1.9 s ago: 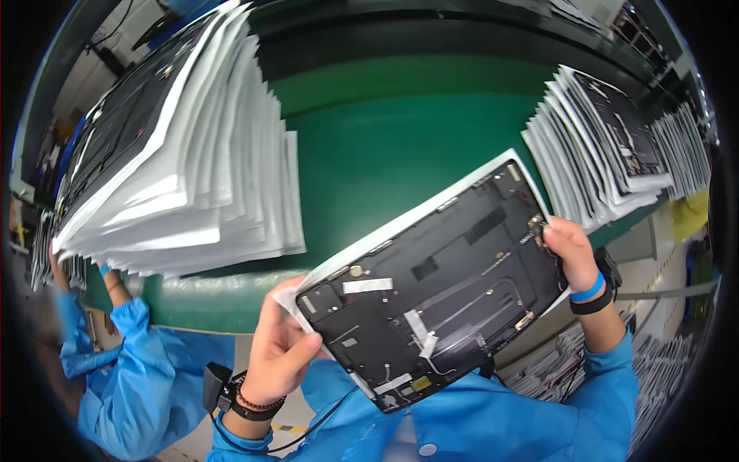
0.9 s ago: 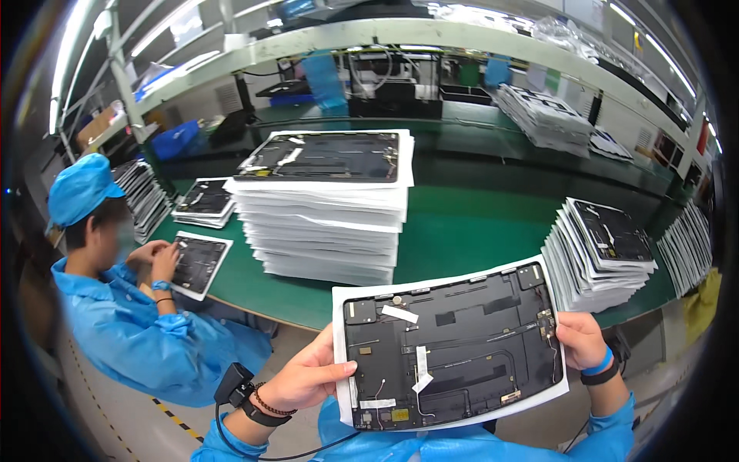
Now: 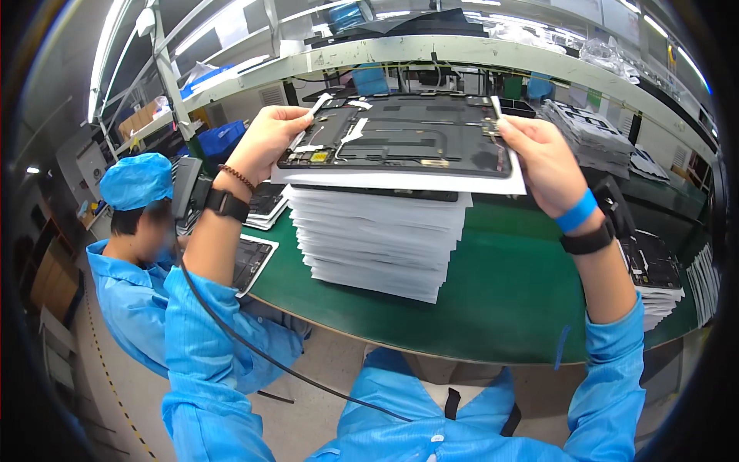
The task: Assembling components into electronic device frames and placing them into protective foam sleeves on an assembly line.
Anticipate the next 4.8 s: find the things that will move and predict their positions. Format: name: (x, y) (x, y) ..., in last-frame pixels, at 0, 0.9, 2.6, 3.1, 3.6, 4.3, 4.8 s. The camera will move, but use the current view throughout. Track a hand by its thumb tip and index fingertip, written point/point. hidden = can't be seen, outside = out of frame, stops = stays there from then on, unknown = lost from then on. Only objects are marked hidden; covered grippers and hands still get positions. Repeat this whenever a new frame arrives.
black device frame on white foam sheet: (402, 136) (385, 165) (387, 169) (384, 171) (389, 168) stops
left hand: (312, 118)/(322, 117) (317, 150)/(317, 146) (312, 151)/(314, 149) (312, 150)/(314, 148) (312, 152)/(312, 148) (311, 153)/(312, 149) (311, 153)/(300, 158)
right hand: (499, 122)/(484, 138) (453, 164)/(457, 185) (450, 171)/(451, 188) (455, 173)/(457, 174) (449, 220)/(449, 197) (445, 214)/(446, 205) (445, 209)/(446, 204)

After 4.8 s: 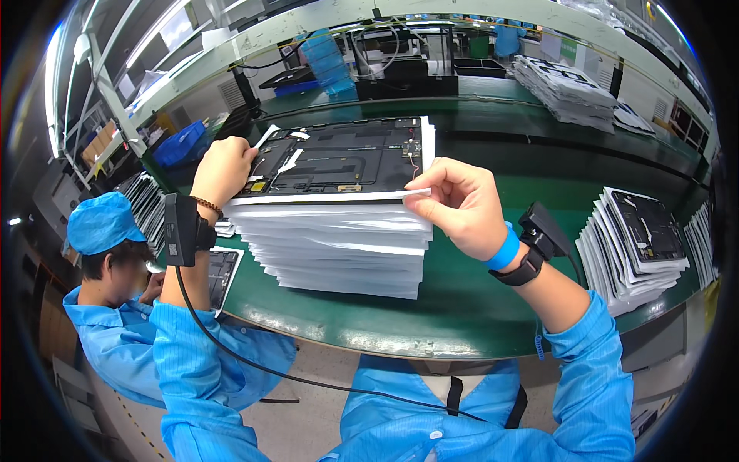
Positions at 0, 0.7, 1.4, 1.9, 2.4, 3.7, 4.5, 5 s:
left hand: (254, 150)/(245, 158) (253, 150)/(242, 158) (252, 151)/(243, 159) (254, 147)/(244, 154) (341, 129)/(336, 110) (321, 141)/(326, 122) (482, 317)/(502, 270) (518, 302)/(519, 261)
right hand: (409, 201)/(410, 195) (412, 208)/(411, 202) (411, 213)/(411, 205) (440, 208)/(439, 169) (468, 249)/(470, 230) (450, 269)/(453, 242) (452, 265)/(450, 241) (441, 266)/(445, 242)

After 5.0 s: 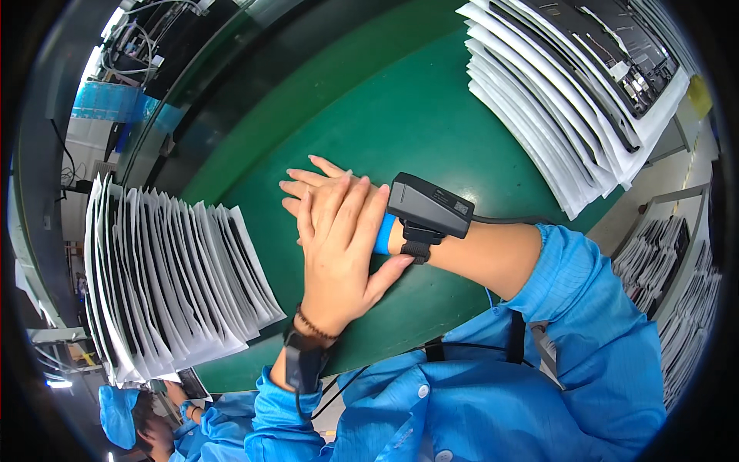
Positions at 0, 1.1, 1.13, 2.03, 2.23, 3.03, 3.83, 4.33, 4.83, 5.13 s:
left hand: (410, 255)/(377, 190) (430, 297)/(405, 231) (430, 299)/(409, 235) (448, 285)/(404, 245) (447, 278)/(406, 240) (453, 287)/(431, 238) (452, 282)/(436, 238) (455, 278)/(446, 253) (451, 274)/(448, 249) (458, 262)/(452, 231)
right hand: (303, 236)/(288, 204) (315, 250)/(293, 213) (315, 250)/(293, 212) (326, 217)/(300, 191) (306, 246)/(284, 212) (306, 243)/(288, 212) (304, 243)/(291, 210) unknown

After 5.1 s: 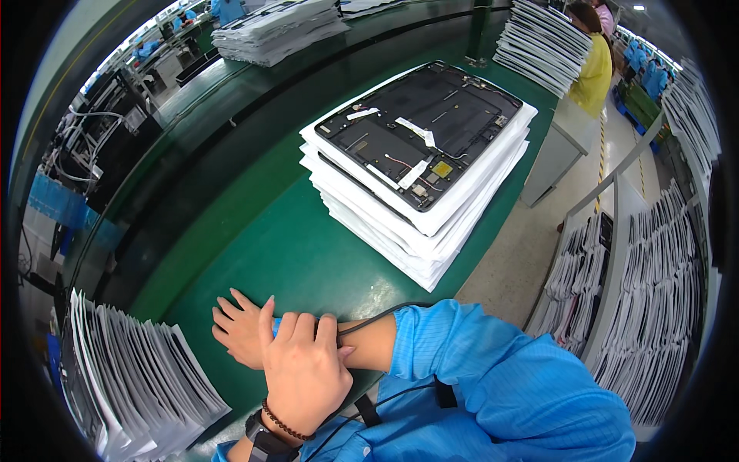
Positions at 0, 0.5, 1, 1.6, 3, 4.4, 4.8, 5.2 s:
left hand: (343, 348)/(329, 327) (318, 342)/(280, 295) (263, 321)/(251, 301) stops

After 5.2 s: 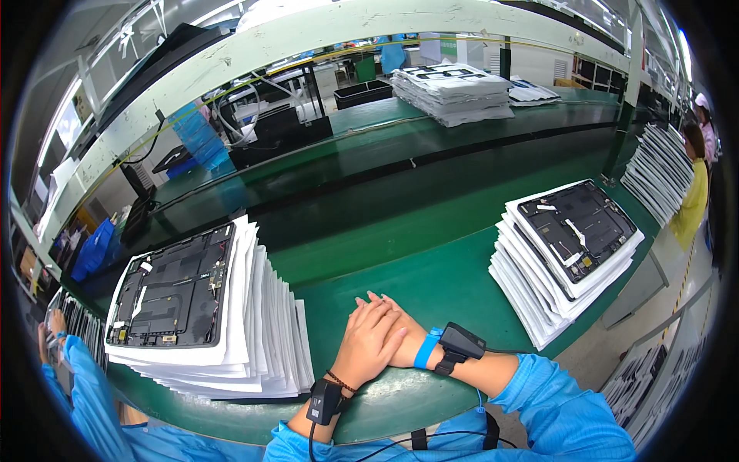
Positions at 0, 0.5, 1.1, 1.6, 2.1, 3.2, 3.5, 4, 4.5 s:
left hand: (404, 331)/(397, 312) (403, 331)/(394, 313) (412, 326)/(403, 306) (408, 321)/(401, 308) (391, 313)/(389, 304) (361, 294)/(367, 290) (366, 294)/(374, 291) (369, 295)/(375, 293) (360, 301)/(369, 302)
right hand: (363, 346)/(351, 313) (363, 346)/(351, 315) (374, 339)/(361, 309) (378, 340)/(362, 306) (376, 340)/(361, 316) (365, 392)/(365, 383) (361, 395)/(369, 382) (364, 393)/(369, 381) (360, 384)/(366, 377)

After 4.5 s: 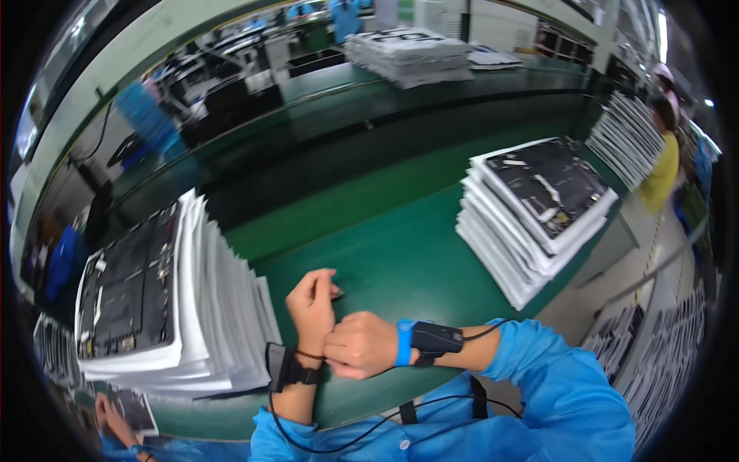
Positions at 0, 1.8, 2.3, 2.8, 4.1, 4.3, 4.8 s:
short stack of device frames and foam sheets: (535, 211) (535, 211) (539, 205) (514, 219) (508, 223) (503, 221) (527, 203)
left hand: (325, 271)/(335, 271) (501, 183)/(474, 209) (487, 185)/(460, 214) (458, 199)/(479, 206) (478, 192)/(503, 190) (475, 189)/(499, 189) (415, 191)/(448, 194)

